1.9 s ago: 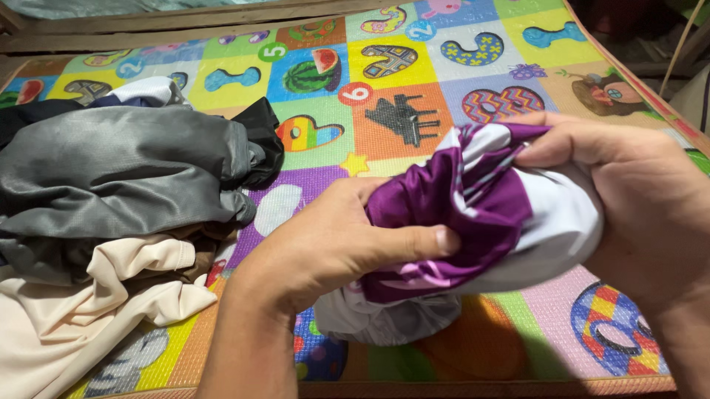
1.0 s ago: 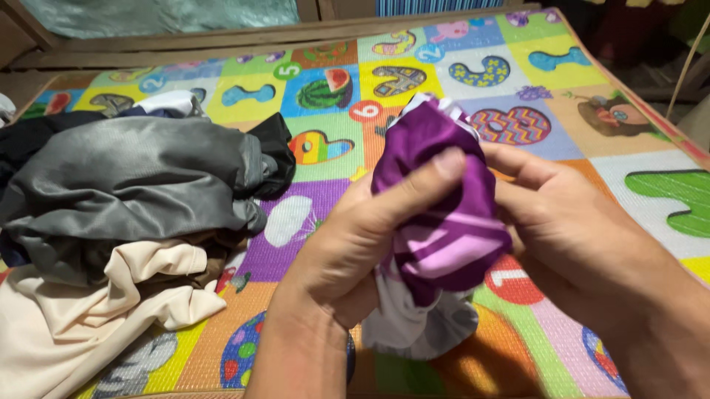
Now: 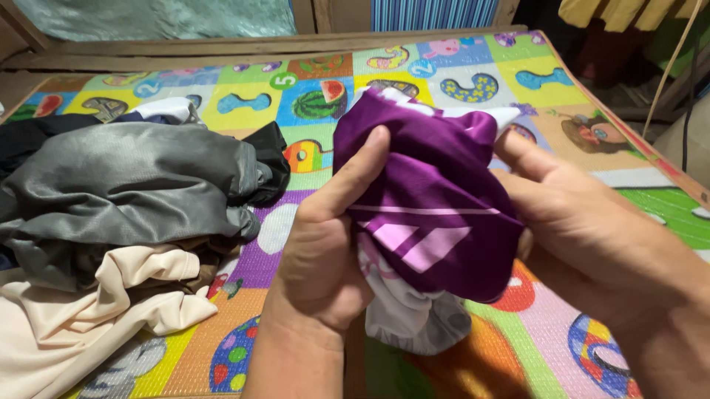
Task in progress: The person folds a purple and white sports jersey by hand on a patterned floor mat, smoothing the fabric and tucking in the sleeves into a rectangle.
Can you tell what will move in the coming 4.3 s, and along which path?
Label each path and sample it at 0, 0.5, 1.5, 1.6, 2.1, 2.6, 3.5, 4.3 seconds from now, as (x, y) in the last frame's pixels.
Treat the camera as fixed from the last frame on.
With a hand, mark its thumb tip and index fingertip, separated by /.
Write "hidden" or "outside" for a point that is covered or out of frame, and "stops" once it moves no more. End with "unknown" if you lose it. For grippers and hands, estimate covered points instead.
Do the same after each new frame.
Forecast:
purple and white sports jersey: (427, 211) (419, 212) (430, 230) (426, 229) (414, 235) (425, 238) (431, 246) (416, 229)
left hand: (377, 139)/(416, 134) (308, 133)/(377, 118) (383, 181)/(414, 176) (373, 164)/(416, 152) (347, 161)/(384, 154) (347, 205)/(370, 192) (401, 188)/(416, 179) (356, 163)/(375, 157)
right hand: (469, 174)/(451, 147) (513, 155)/(481, 141) (504, 161)/(497, 144) (484, 187)/(451, 173) (502, 156)/(518, 126) (539, 138)/(497, 147) (484, 183)/(460, 198) (524, 145)/(504, 163)

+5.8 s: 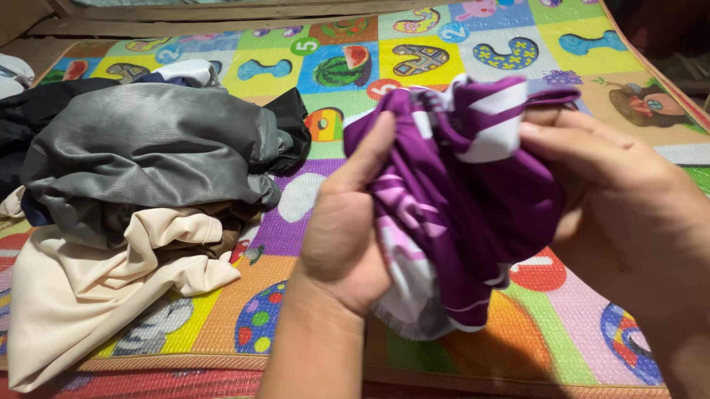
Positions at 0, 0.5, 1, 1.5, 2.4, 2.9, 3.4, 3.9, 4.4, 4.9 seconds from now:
purple and white sports jersey: (455, 199) (459, 213) (437, 229) (487, 228) (422, 191) (498, 163) (520, 200) (434, 227) (421, 238) (409, 242)
left hand: (389, 118)/(438, 115) (387, 124)/(408, 127) (421, 139)/(433, 149) (427, 221)/(428, 231) (374, 140)/(406, 132) (581, 164)/(556, 143) (536, 127)/(556, 124) (364, 152)/(324, 147) (404, 134)/(426, 156) (355, 154)/(363, 161)
right hand: (536, 122)/(499, 125) (528, 157)/(489, 164) (539, 163)/(521, 132) (643, 125)/(642, 135) (592, 112)/(592, 101) (493, 191)/(477, 167) (526, 141)/(490, 137) (584, 102)/(550, 121) (475, 170)/(470, 129) (467, 189)/(465, 195)

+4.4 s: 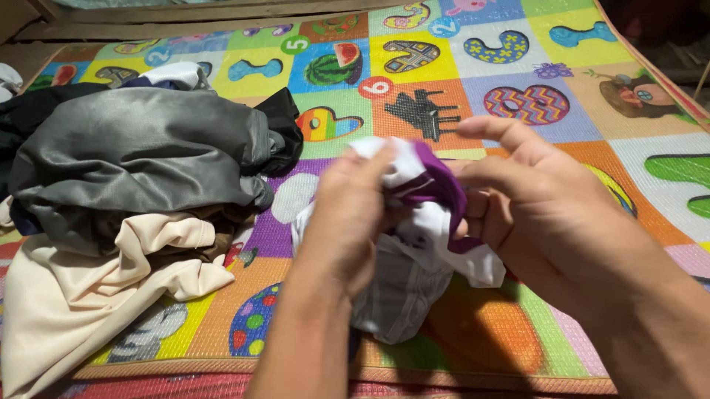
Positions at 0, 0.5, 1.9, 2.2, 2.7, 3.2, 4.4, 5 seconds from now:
purple and white sports jersey: (408, 233) (399, 238) (416, 221) (419, 205) (425, 205) (415, 198) (411, 205) (425, 205)
left hand: (388, 131)/(412, 153) (342, 152)/(351, 159) (470, 175)/(470, 178) (352, 99)/(391, 82) (399, 95)/(438, 115) (350, 118)/(402, 119) (386, 122)/(415, 133) (401, 182)/(397, 171)
right hand: (458, 164)/(454, 125) (455, 184)/(454, 190) (460, 141)/(446, 145) (467, 179)/(459, 169) (450, 249)/(428, 221) (483, 164)/(467, 164) (481, 163)/(500, 127) (535, 114)/(534, 119)

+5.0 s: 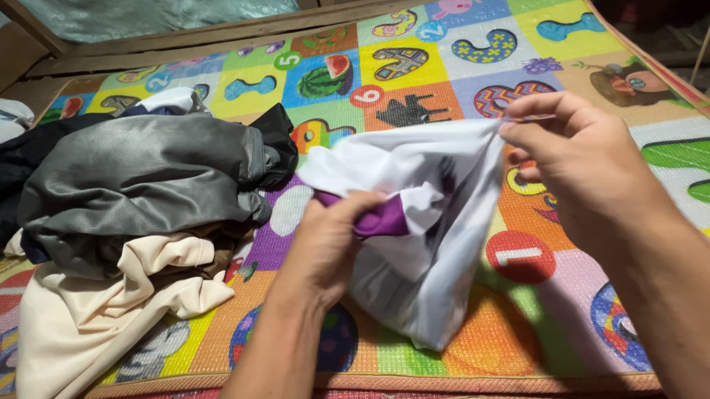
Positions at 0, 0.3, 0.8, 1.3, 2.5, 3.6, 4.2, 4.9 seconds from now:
purple and white sports jersey: (410, 216) (402, 235) (420, 213) (397, 226) (425, 230) (432, 206) (388, 184) (406, 232)
left hand: (384, 196)/(380, 184) (369, 150)/(405, 159) (451, 225)/(446, 201) (293, 181)/(322, 176) (344, 197)/(329, 193) (365, 212)/(355, 238) (238, 132)/(266, 131) (326, 205)/(344, 208)
right hand: (511, 119)/(512, 123) (427, 199)/(410, 204) (425, 180)/(413, 167) (479, 195)/(456, 196) (465, 188)/(480, 175) (520, 149)/(515, 144) (498, 151)/(490, 142) (461, 221)/(449, 189)

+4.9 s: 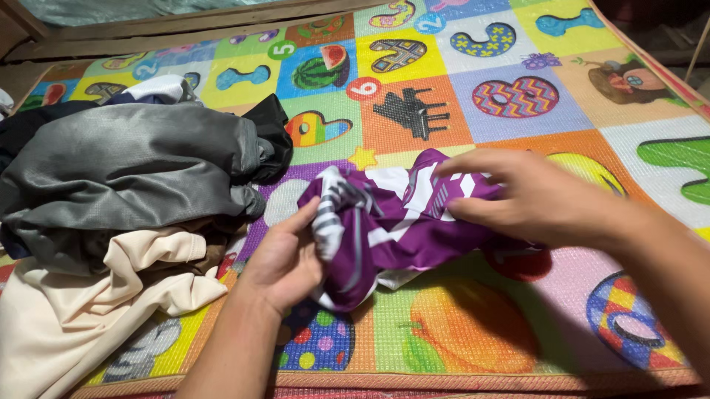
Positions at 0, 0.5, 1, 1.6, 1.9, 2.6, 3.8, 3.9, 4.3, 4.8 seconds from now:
purple and white sports jersey: (399, 222) (396, 204) (378, 142) (421, 137) (397, 133) (373, 120) (387, 143) (381, 143) (407, 139) (408, 146)
left hand: (317, 193)/(336, 197) (274, 157)/(308, 160) (233, 56)/(258, 55) (290, 142)/(313, 142) (259, 83)/(317, 81) (88, 11)/(117, 9) (176, 120)/(173, 141) (147, 85)/(161, 106) (172, 85)/(174, 68) (118, 76)/(127, 73)
right hand: (455, 210)/(443, 178) (439, 161)/(438, 149) (466, 42)/(450, 48) (512, 10)/(501, 36) (546, 35)/(521, 27) (543, 39)/(536, 39) (597, 32)/(613, 31) (597, 20)/(610, 11) (603, 43)/(600, 33) (561, 101)/(560, 100)

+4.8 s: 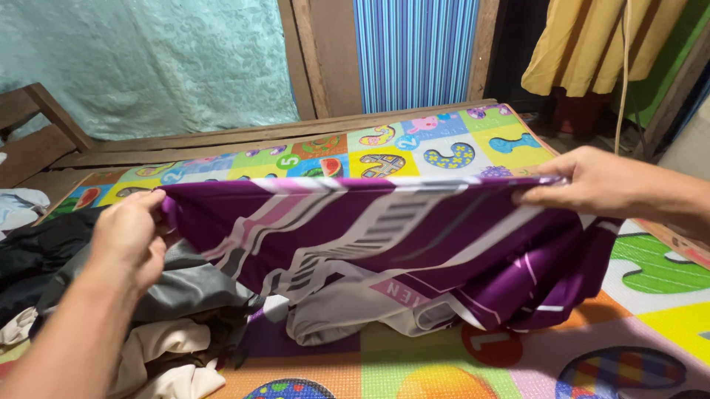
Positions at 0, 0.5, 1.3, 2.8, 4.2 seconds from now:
purple and white sports jersey: (399, 244) (399, 230) (432, 274) (426, 348) (417, 231)
left hand: (162, 188)/(169, 186) (204, 187)/(209, 184) (223, 248)/(226, 235) (259, 302)/(255, 297) (328, 237)/(310, 216)
right hand: (524, 207)/(525, 205) (552, 155)/(559, 177) (561, 259)/(557, 247) (506, 250)/(519, 239) (462, 210)/(476, 184)

